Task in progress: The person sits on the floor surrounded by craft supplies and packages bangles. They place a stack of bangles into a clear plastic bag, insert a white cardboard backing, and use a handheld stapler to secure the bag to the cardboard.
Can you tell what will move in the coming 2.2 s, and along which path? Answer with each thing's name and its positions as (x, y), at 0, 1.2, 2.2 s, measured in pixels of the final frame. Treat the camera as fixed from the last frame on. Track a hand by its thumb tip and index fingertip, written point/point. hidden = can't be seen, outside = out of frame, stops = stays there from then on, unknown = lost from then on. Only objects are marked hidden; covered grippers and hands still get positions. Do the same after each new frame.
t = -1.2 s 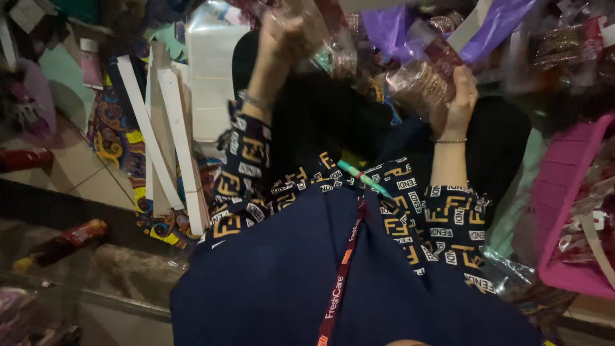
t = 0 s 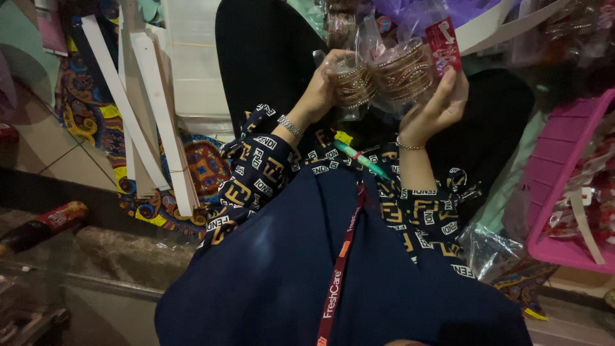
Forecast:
clear bag of gold bangles with red label: (352, 85) (349, 61) (359, 74)
clear bag of gold bangles with red label: (406, 69) (458, 83) (464, 76)
left hand: (331, 73)/(356, 59) (333, 72)/(342, 38) (337, 91)/(340, 64)
right hand: (452, 78)/(453, 66) (439, 81)/(475, 115) (478, 110)/(502, 73)

